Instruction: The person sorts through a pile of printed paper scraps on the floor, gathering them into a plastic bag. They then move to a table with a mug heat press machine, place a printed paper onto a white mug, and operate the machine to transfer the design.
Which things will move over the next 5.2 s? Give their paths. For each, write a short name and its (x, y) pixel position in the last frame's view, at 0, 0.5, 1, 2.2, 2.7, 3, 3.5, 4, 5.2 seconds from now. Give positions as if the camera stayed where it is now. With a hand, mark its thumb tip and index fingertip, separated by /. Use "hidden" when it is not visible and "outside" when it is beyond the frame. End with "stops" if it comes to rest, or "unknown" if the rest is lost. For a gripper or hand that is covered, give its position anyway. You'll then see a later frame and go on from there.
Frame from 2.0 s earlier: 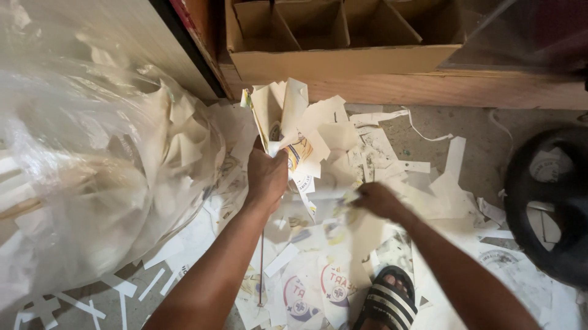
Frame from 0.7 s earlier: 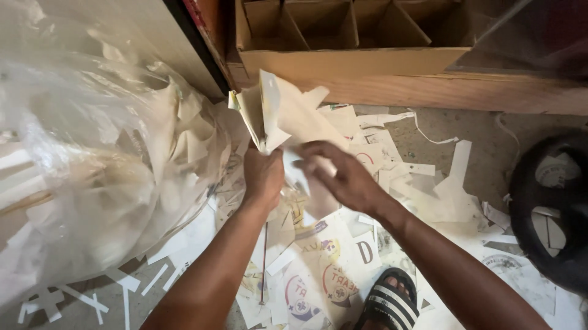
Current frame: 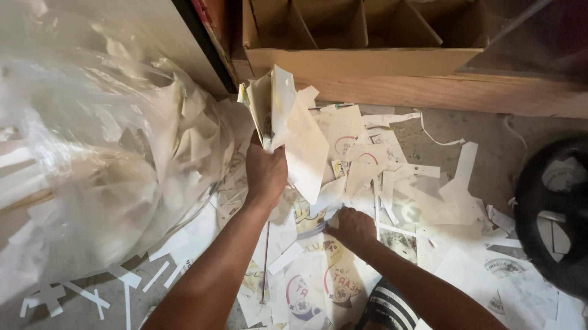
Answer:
bundle of paper scraps: (283, 128) (286, 127) (287, 121) (318, 128) (313, 127) (319, 145) (321, 152) (347, 157) (340, 143)
paper with yellow round logo: (311, 218) (314, 213) (392, 165) (420, 143) (420, 143) (420, 143) (407, 146) (446, 134) (417, 152)
second paper with yellow logo: hidden hidden hidden (452, 100) (452, 100) (452, 100) (438, 111) (469, 93) hidden
left hand: (283, 140)/(278, 122) (286, 140)/(280, 121) (289, 139)/(282, 116) (320, 149)/(312, 128) (324, 154)/(319, 141) (324, 163)/(317, 151) (324, 173)/(319, 163) (360, 179)/(350, 167) (356, 176)/(347, 159)
right hand: (323, 231)/(344, 220) (332, 217)/(344, 219) (417, 151)/(423, 143) (444, 142)/(439, 129) (341, 192)/(336, 174) (401, 148)/(414, 136) (410, 144)/(445, 126) (451, 139)/(459, 142) (381, 210)/(375, 191)

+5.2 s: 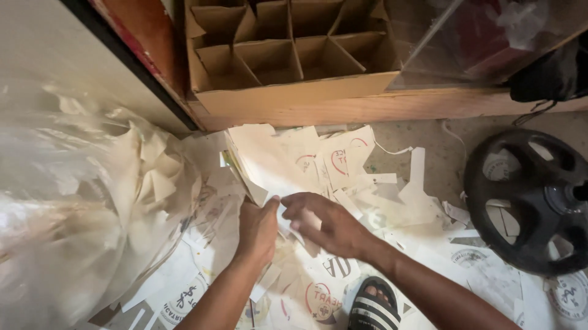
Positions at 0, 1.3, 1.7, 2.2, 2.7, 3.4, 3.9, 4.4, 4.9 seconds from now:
bundle of paper scraps: (262, 170) (233, 166) (246, 157) (229, 160) (232, 166) (226, 164) (229, 162) (230, 162) (227, 155)
paper scrap with red circle print: (345, 158) (332, 170) (300, 164) (240, 165) hidden hidden hidden hidden hidden
paper with black medical seal: hidden hidden hidden hidden hidden (293, 263) (335, 160) (329, 140) (245, 155)
left hand: (279, 197)/(273, 183) (242, 191)/(241, 181) (261, 182)/(252, 165) (250, 184)/(241, 168) (243, 187)/(234, 168) (238, 188)/(231, 167) (241, 189)/(232, 169) (244, 189)/(236, 169) (250, 178)/(245, 172)
right hand: (296, 222)/(291, 206) (349, 159)/(356, 151) (313, 166)/(316, 161) (268, 196)/(266, 186) (307, 282)/(290, 243) (307, 263)/(311, 259) (348, 164)/(350, 161) (349, 148)/(357, 137) (255, 198)/(254, 183)

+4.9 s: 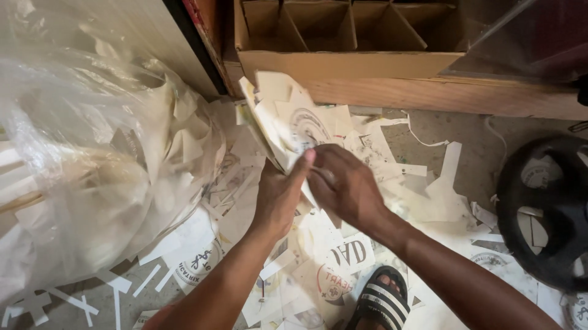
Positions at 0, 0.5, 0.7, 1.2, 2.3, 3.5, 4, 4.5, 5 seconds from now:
bundle of paper scraps: (280, 124) (277, 140) (278, 141) (281, 142) (262, 128) (263, 138) (266, 136) (281, 110) (236, 89)
paper with black medical seal: (308, 128) (288, 148) (290, 149) (291, 149) (271, 139) hidden hidden hidden hidden
paper with large dark letters: (349, 252) (349, 252) (351, 249) (351, 248) (292, 132) (273, 143) (273, 142) hidden hidden
left hand: (305, 155)/(293, 146) (281, 164)/(270, 143) (283, 165)/(271, 143) (284, 165)/(272, 142) (283, 156)/(281, 146) (270, 167)/(257, 145) (269, 166)/(258, 145) (296, 141)/(280, 124) (236, 121)/(230, 100)
right hand: (311, 177)/(311, 161) (352, 229)/(350, 217) (357, 259)/(349, 228) (354, 251)/(353, 245) (328, 189)/(311, 171) (299, 308)/(286, 304) (332, 188)/(341, 181) (311, 136)/(318, 116) (263, 133)/(239, 106)

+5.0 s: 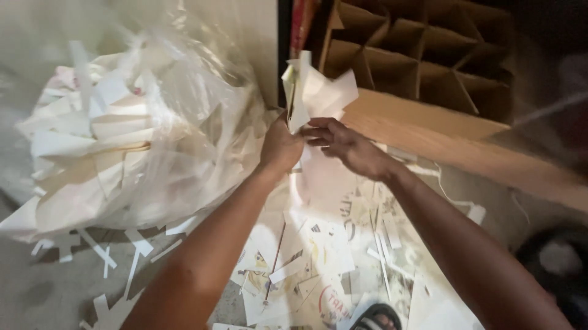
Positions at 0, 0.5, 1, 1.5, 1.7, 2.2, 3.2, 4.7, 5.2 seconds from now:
bundle of paper scraps: (311, 105) (285, 119) (284, 123) (284, 144) (290, 138) (278, 125) (310, 139) (306, 191) (305, 189)
blank translucent paper sheet: hidden (331, 144) (334, 132) (338, 142) (346, 142) (284, 130) hidden hidden hidden
left hand: (301, 131)/(301, 113) (266, 133)/(268, 118) (271, 131)/(271, 113) (269, 144)/(271, 129) (274, 147)/(278, 130) (282, 149)/(293, 147) (296, 166)/(304, 154) (303, 195)/(297, 190) (299, 179)/(301, 168)
right hand: (325, 148)/(311, 120) (355, 163)/(363, 144) (366, 149)/(374, 145) (355, 142)/(372, 144) (374, 143)/(387, 144) (278, 195)/(284, 179) (319, 179)/(320, 155) (312, 205)/(322, 132) (311, 192)/(326, 186)

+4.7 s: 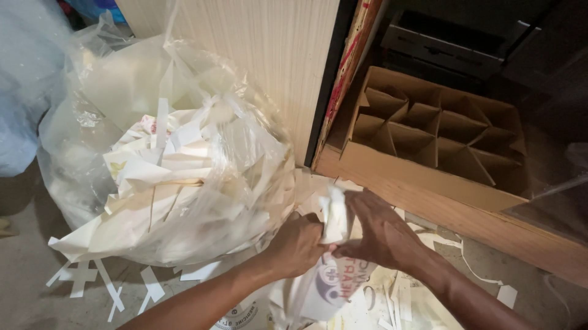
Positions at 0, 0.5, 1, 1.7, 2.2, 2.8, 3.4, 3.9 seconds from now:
bundle of paper scraps: (333, 243) (330, 242) (342, 195) (332, 228) (313, 159) (142, 104) (202, 155) (213, 174)
clear plastic bag of scraps: (165, 151) (165, 151) (165, 151) (165, 151) (165, 151) (165, 151) (165, 151) (194, 153)
left hand: (330, 247)/(323, 243) (326, 232)/(328, 222) (330, 218)/(302, 182) (330, 227)/(324, 188) (274, 197)/(267, 146) (142, 125)/(114, 85) (196, 183)/(194, 133) (232, 193)/(232, 160)
right hand: (338, 256)/(345, 191) (335, 245)/(347, 239) (366, 206)/(376, 198) (357, 264)/(344, 247) (333, 218)/(330, 190) (133, 133)/(137, 104) (270, 213)/(249, 173) (271, 195)/(279, 185)

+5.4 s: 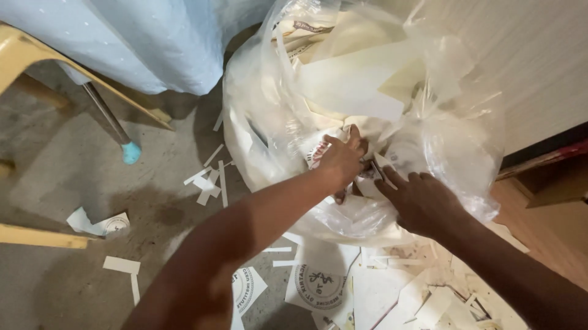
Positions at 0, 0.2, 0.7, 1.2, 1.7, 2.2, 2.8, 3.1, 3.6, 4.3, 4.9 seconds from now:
bundle of paper scraps: (345, 160) (343, 160) (318, 159) stops
curled paper strip: hidden hidden outside outside outside outside (192, 285) (194, 305) stops
white square paper sheet: hidden hidden (178, 295) (178, 295) (178, 295) (178, 295) (197, 280) (198, 278) (206, 284) (205, 285) (195, 281)
paper with round institute seal: (246, 289) (246, 289) (246, 289) (246, 289) (246, 289) (246, 289) (251, 251) hidden hidden hidden hidden
left hand: (342, 176)/(348, 166) (342, 174)/(345, 162) (305, 141)/(305, 131) (204, 210)/(195, 210) outside (121, 311)/(119, 304) (209, 288)/(203, 256) (211, 292)/(206, 261) (199, 281)/(200, 270) (214, 300)/(220, 244) (215, 267)/(212, 241)
right hand: (402, 214)/(378, 178) (391, 198)/(375, 176) (358, 211)/(346, 151) (220, 263)/(220, 250) outside (201, 305)/(202, 276) (234, 277)/(244, 237) (235, 277)/(245, 236) (240, 283)/(247, 238) (241, 281)/(247, 247) (236, 261)/(236, 253)

